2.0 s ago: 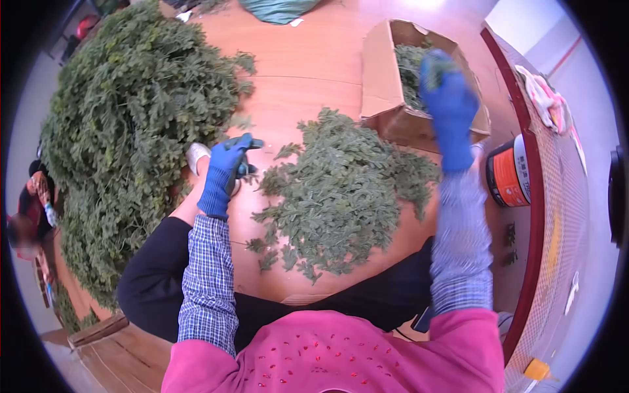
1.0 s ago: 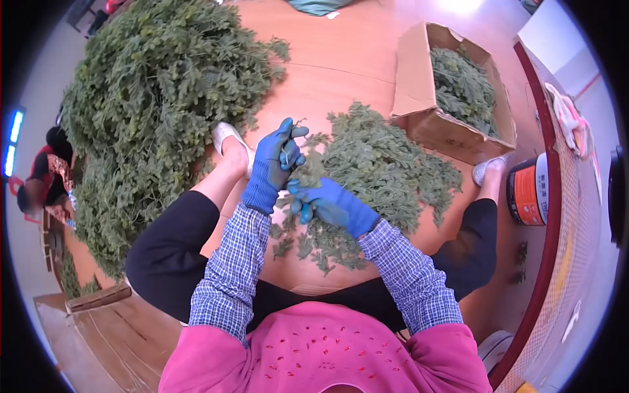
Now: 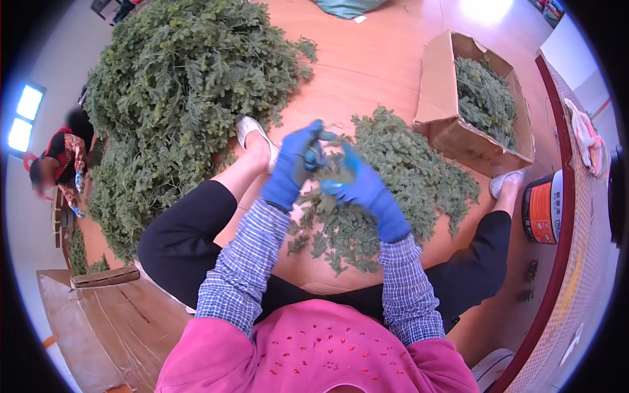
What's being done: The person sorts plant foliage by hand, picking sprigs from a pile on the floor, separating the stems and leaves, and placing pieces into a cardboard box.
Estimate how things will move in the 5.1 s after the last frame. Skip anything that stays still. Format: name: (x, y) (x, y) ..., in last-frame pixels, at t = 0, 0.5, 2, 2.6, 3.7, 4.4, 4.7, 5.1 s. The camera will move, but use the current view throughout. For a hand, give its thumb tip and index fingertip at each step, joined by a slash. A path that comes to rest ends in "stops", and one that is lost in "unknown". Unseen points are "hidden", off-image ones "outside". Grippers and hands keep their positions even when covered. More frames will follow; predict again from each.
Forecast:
leafy green sprig: hidden hidden (183, 184) (175, 132) (330, 138) (306, 143) (295, 147) (300, 156)
handful of plucked leaves: hidden hidden hidden hidden hidden (350, 185) (407, 179) hidden
left hand: (318, 126)/(326, 135) (202, 84)/(208, 87) (180, 200)/(182, 198) (154, 147)/(167, 131) (313, 106)/(322, 123) (303, 127)/(307, 133) (306, 131)/(310, 137) (322, 126)/(329, 137)
right hand: (333, 166)/(347, 145) (387, 197)/(406, 164) (319, 179)/(318, 160) (339, 163)/(340, 142) (348, 148)/(344, 128) (356, 198)/(364, 192) (402, 184)/(409, 179) (474, 92)/(496, 66)

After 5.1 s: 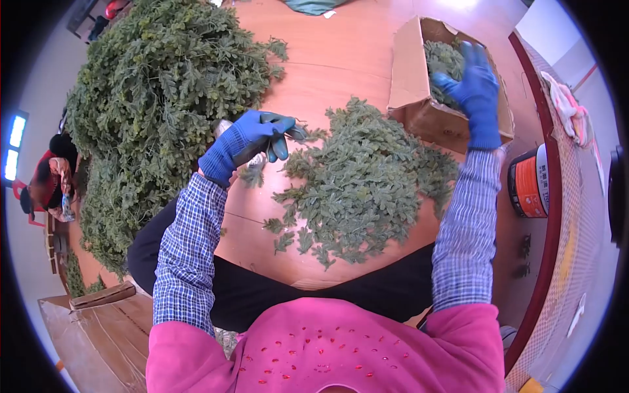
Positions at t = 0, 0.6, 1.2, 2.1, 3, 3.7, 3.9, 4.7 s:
leafy green sprig: (270, 152) (286, 146) hidden hidden hidden hidden hidden hidden
leafy green sprig: hidden hidden hidden (164, 212) (266, 143) (276, 158) (274, 151) (280, 133)
handful of plucked leaves: hidden hidden hidden hidden hidden hidden (297, 197) (482, 78)
left hand: (288, 120)/(298, 131) (285, 92)/(289, 115) (186, 285)/(187, 278) (151, 212)/(156, 213) (252, 114)/(254, 129) (273, 121)/(280, 132) (263, 126)/(272, 123) (278, 134)/(287, 128)
right hand: (442, 72)/(463, 43) (273, 164)/(268, 173) (387, 157)/(399, 136) (343, 141)/(343, 122) (309, 110)/(293, 126) (276, 170)/(278, 149) (274, 178)/(273, 173) (472, 74)/(492, 72)

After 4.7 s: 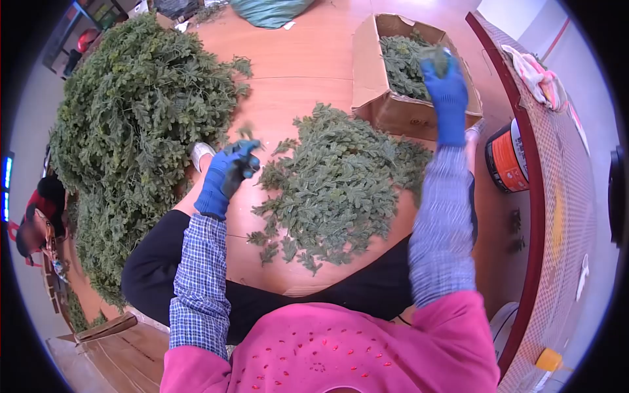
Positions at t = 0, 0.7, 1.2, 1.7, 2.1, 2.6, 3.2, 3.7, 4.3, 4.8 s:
open cardboard box: (411, 79) (421, 89) stops
small heap of loose leaves: (332, 185) (332, 185) (332, 185) (315, 193) stops
leafy green sprig: (246, 147) (246, 145) (270, 150) (271, 152) (294, 173) (287, 198) (207, 163) hidden hidden hidden
leafy green sprig: hidden hidden hidden hidden hidden hidden hidden hidden (149, 142) (198, 166)
left hand: (244, 149)/(252, 142) (241, 143)/(248, 142) (268, 151)/(273, 146) (271, 148)/(277, 144) (283, 167)/(296, 166) (266, 174)/(257, 196) (185, 162)/(199, 179) (173, 297)/(178, 291) (157, 158)/(151, 166) (198, 176)/(194, 159)
right hand: (424, 59)/(446, 54) (432, 133)/(438, 122) (376, 180)/(393, 165) (428, 137)/(435, 120) (442, 146)/(446, 128) (326, 193)/(322, 189) (263, 215)/(257, 215) (451, 91)/(457, 73) (272, 128)/(262, 118) (188, 153)/(180, 150)

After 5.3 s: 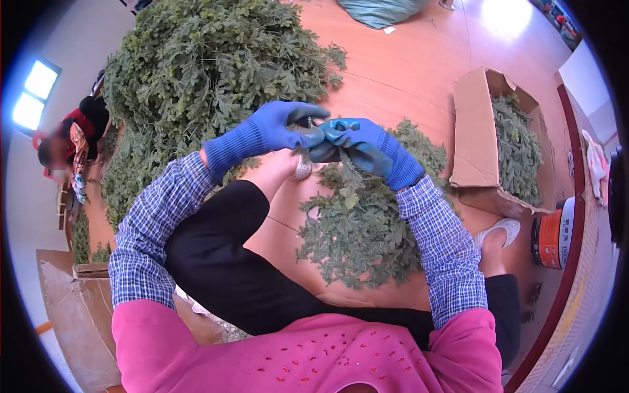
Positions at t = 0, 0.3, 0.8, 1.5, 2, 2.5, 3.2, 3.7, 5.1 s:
leafy green sprig: (329, 152) (315, 162) (306, 177) (297, 183) (298, 148) (355, 146) hidden hidden hidden
leafy green sprig: hidden hidden hidden hidden hidden hidden hidden (218, 103) (326, 172)
handful of plucked leaves: hidden hidden hidden (328, 218) (479, 119) hidden hidden hidden hidden
left hand: (316, 137)/(325, 113) (321, 140)/(321, 151) (313, 140)/(324, 148) (310, 135)/(319, 152) (292, 105)/(296, 112) (347, 116)/(360, 113) (206, 229)/(208, 223) (211, 100)/(207, 105) (329, 147)/(325, 142)
right hand: (342, 133)/(318, 133) (370, 139)/(348, 141) (335, 179)/(316, 156) (308, 191)/(299, 180) (475, 127)/(485, 119) (349, 171)/(342, 148) (380, 179)/(384, 148) (347, 185)/(343, 164) (351, 152)/(330, 155)

